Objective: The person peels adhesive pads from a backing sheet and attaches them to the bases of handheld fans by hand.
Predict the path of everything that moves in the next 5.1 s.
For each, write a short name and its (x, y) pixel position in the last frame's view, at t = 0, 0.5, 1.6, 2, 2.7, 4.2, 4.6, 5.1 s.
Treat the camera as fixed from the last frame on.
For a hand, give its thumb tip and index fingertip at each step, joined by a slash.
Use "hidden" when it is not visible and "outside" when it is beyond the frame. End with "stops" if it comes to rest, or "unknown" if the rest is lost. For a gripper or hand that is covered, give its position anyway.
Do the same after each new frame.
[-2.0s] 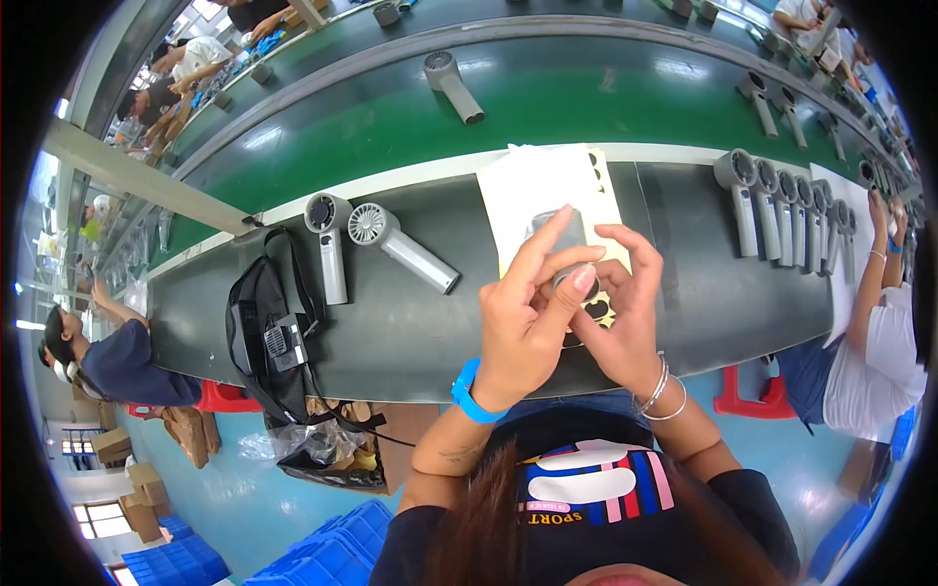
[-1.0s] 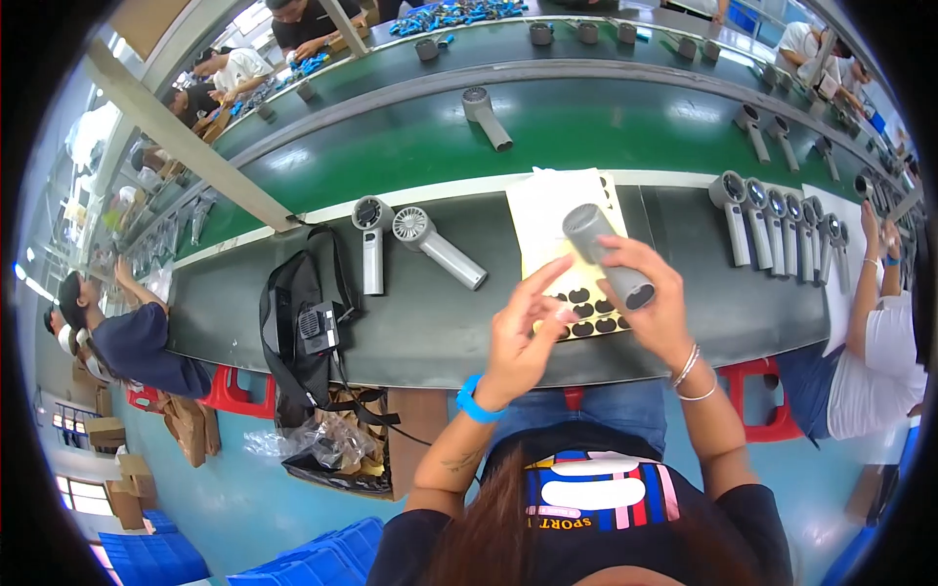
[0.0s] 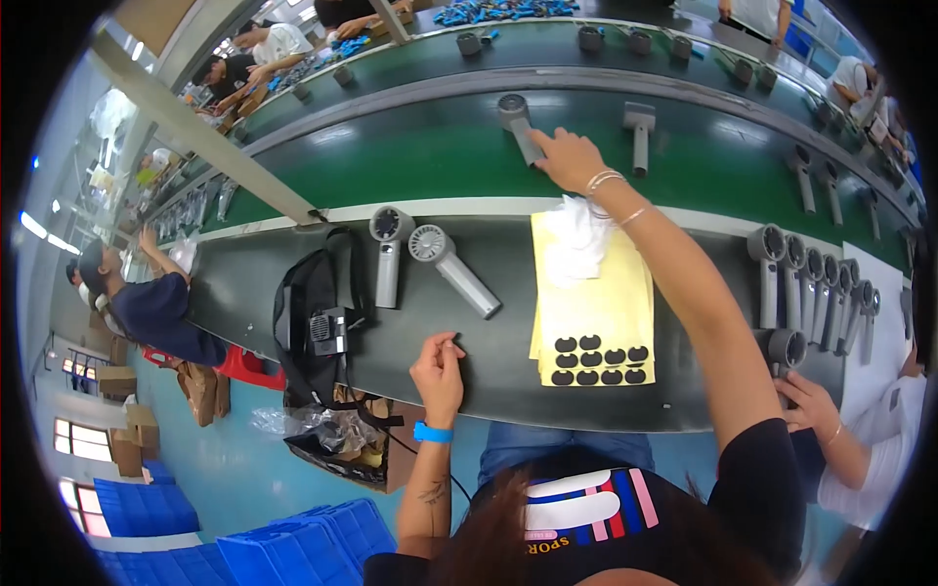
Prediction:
gray handheld fan: (451, 267) (451, 267) (451, 267) (451, 267) (451, 270) (501, 316) stops
black oval adhesive pad: (638, 353) (638, 353) (638, 353) (633, 363) (659, 357) (562, 347) (569, 346) (541, 362)
left hand: (448, 341)/(452, 335) (443, 347)/(448, 342) (579, 358)/(583, 324) (619, 388)/(632, 322) (492, 301)/(455, 292) (505, 348)/(509, 321) (510, 352)/(514, 325) (513, 357)/(518, 329)
right hand: (547, 157)/(537, 140) (532, 169)/(521, 145) (659, 360)/(660, 349) (644, 362)/(650, 358) (671, 362)/(675, 358) (563, 359)/(580, 335) (568, 357)/(586, 332) (557, 360)/(572, 328)

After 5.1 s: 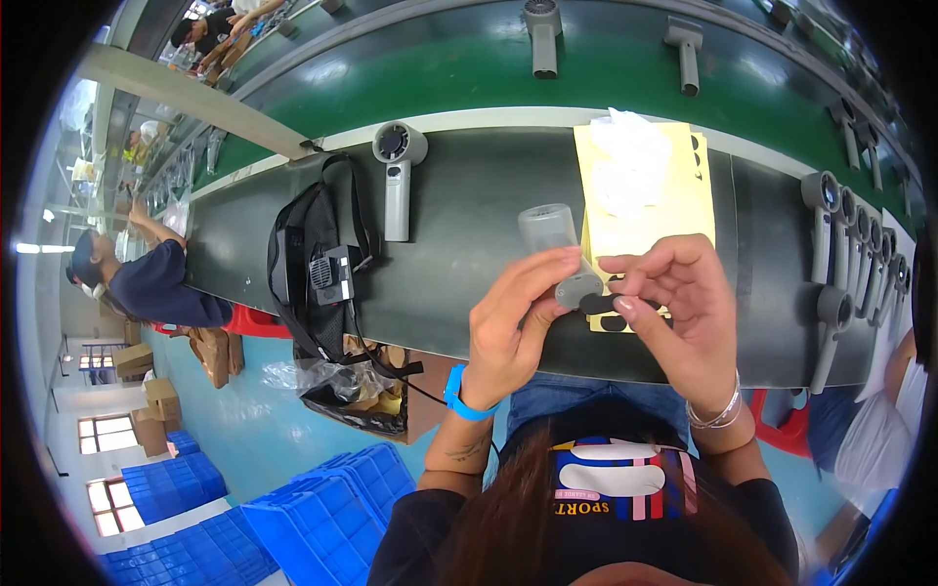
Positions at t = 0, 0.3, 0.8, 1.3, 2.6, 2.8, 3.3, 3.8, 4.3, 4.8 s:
black oval adhesive pad: (598, 303) (592, 308) (597, 314) (599, 313) (598, 314) (600, 313) (604, 316) (608, 316) (578, 312) (567, 317)
left hand: (561, 296)/(569, 261) (567, 312)/(580, 273) (579, 323)/(588, 279) stops
right hand: (622, 303)/(643, 262) (618, 311)/(637, 275) (622, 313)/(644, 277) (623, 312)/(647, 279) (623, 312)/(653, 278) (621, 314)/(651, 280) (622, 318)/(650, 285) (628, 312)/(654, 282) (607, 288)/(596, 234) (585, 294)/(547, 246)

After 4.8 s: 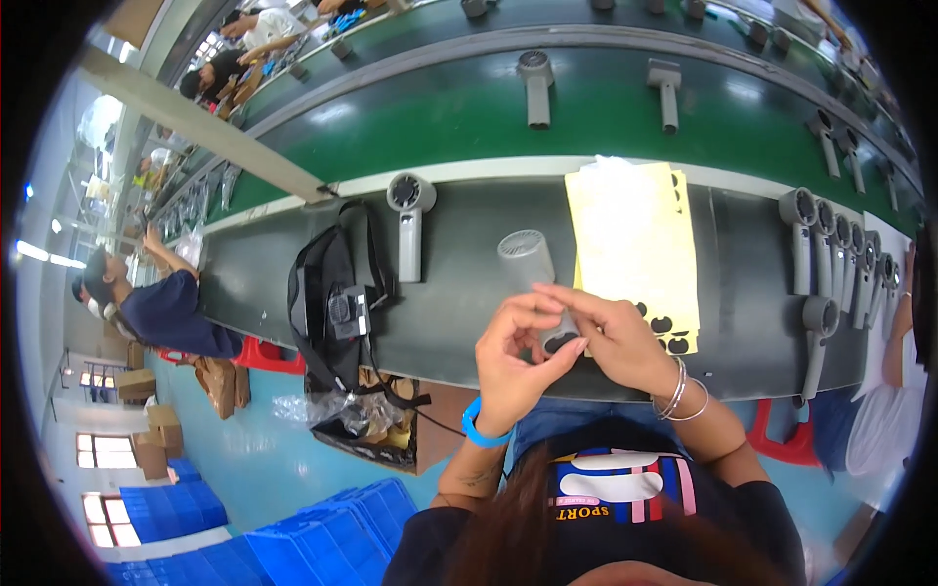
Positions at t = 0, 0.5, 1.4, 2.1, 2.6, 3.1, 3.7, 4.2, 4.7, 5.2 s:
gray handheld fan: (535, 281) (687, 192) (669, 84) (667, 37) (666, 39) (670, 27) (713, 41) (672, 71) (717, 100) (710, 89)
black oval adhesive pad: (561, 344) hidden hidden (653, 103) (651, 115) (653, 127) (658, 123) (651, 125) (645, 127) (641, 131)
left hand: (576, 344)/(553, 320) (642, 321)/(654, 299) (826, 407)/(850, 398) (652, 128)/(646, 52) (651, 144)/(649, 62) (661, 152)/(652, 53) (671, 131)/(677, 83) (626, 100)/(611, 67) (639, 100)/(672, 103) (668, 124)/(675, 115)
right hand: (577, 324)/(542, 283) (664, 248)/(655, 232) (661, 129)/(655, 106) (664, 117)/(648, 76) (676, 110)/(651, 84) (665, 138)/(650, 88) (681, 153)/(667, 94) (665, 144)/(649, 78) (669, 144)/(655, 118) (669, 148)/(658, 130)

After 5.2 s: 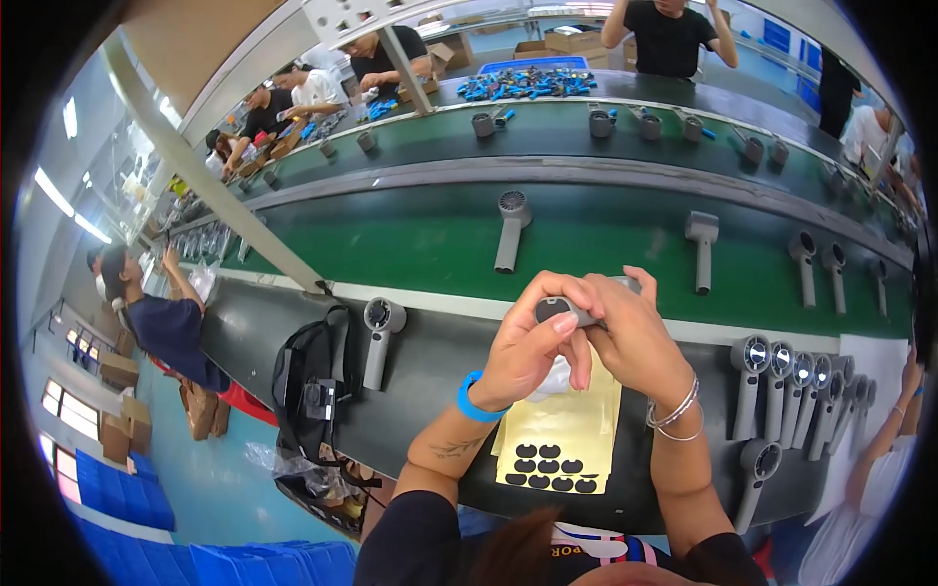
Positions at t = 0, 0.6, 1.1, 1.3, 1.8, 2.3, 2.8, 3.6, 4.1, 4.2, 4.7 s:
gray handheld fan: (583, 300) (530, 366) (455, 394) (438, 407) (442, 384) (492, 312) (628, 226) (576, 241) stops
black oval adhesive pad: (553, 311) (568, 372) (565, 443) (553, 482) hidden hidden hidden hidden hidden hidden hidden
left hand: (563, 316)/(581, 301) (575, 388)/(594, 382) (572, 472)/(576, 457) (563, 508)/(565, 494) (568, 527)/(571, 506) (610, 437)/(622, 411) (594, 514)/(639, 486) (511, 447)/(516, 427) (371, 359)/(363, 332) (370, 356)/(364, 328) (512, 426)/(527, 410)
right hand: (590, 319)/(580, 303) (588, 363)/(582, 343) (549, 399)/(552, 381) (536, 415)/(537, 394) (547, 422)/(536, 395) (591, 306)/(565, 300) (626, 239)/(624, 225) (660, 427)/(662, 411) (660, 471)/(662, 460) (677, 481)/(681, 471) (615, 460)/(617, 454)

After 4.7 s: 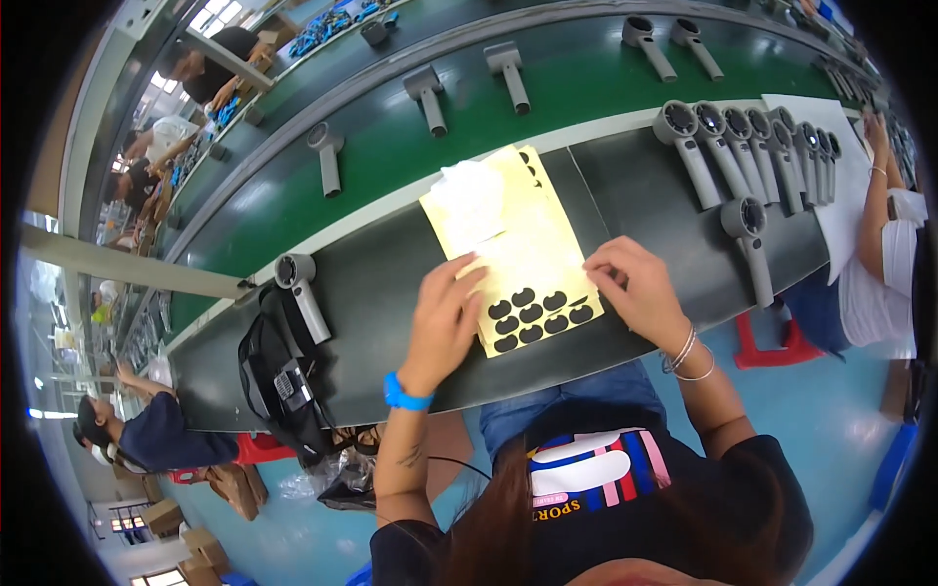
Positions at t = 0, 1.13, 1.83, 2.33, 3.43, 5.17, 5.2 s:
gray handheld fan: (686, 149) (689, 143) (665, 163) (536, 251) (511, 265) stops
black oval adhesive pad: (554, 300) hidden (752, 134) (518, 146) (536, 310) stops
left hand: (474, 295)/(479, 269) (528, 288)/(534, 262) (522, 284)/(524, 260) (540, 282)/(505, 215) (533, 322)/(533, 274) (537, 324)/(542, 280) (536, 324)/(542, 279)
right hand: (598, 275)/(596, 268) (696, 183)/(710, 161) (678, 176)/(756, 144) (545, 265)/(561, 189) (567, 307)/(578, 257) stops

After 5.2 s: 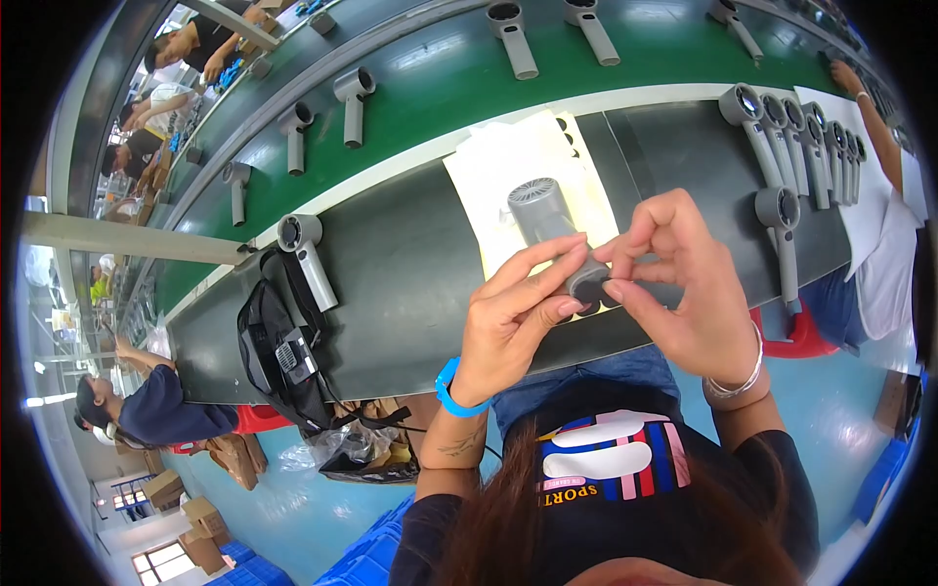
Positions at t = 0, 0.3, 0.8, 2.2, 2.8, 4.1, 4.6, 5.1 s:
gray handheld fan: (554, 231) (553, 232) (553, 231) (518, 233) (528, 233) (521, 217) (539, 22) (515, 28)
gray handheld fan: (511, 37) (511, 37) (511, 37) (511, 37) (511, 37) (511, 37) (352, 100) (332, 110)
gray handheld fan: (591, 28) (591, 28) (591, 28) (591, 28) (591, 28) (591, 28) (591, 28) (346, 49)
black oval adhesive pad: (589, 290) (589, 290) (588, 287) (546, 258) (557, 256) (581, 251) hidden hidden
left hand: (573, 301)/(583, 252) (571, 299)/(585, 251) (573, 298)/(583, 249) (523, 278)/(537, 224) (563, 282)/(552, 222) (549, 248)/(559, 224) (366, 123)/(346, 124) (333, 139)/(323, 136)
right hand: (616, 284)/(635, 238) (613, 282)/(635, 238) (613, 281)/(634, 239) (597, 257)/(568, 219) (586, 267)/(567, 228) (563, 240)/(529, 201) (554, 47)/(533, 36) (432, 110)/(420, 96)

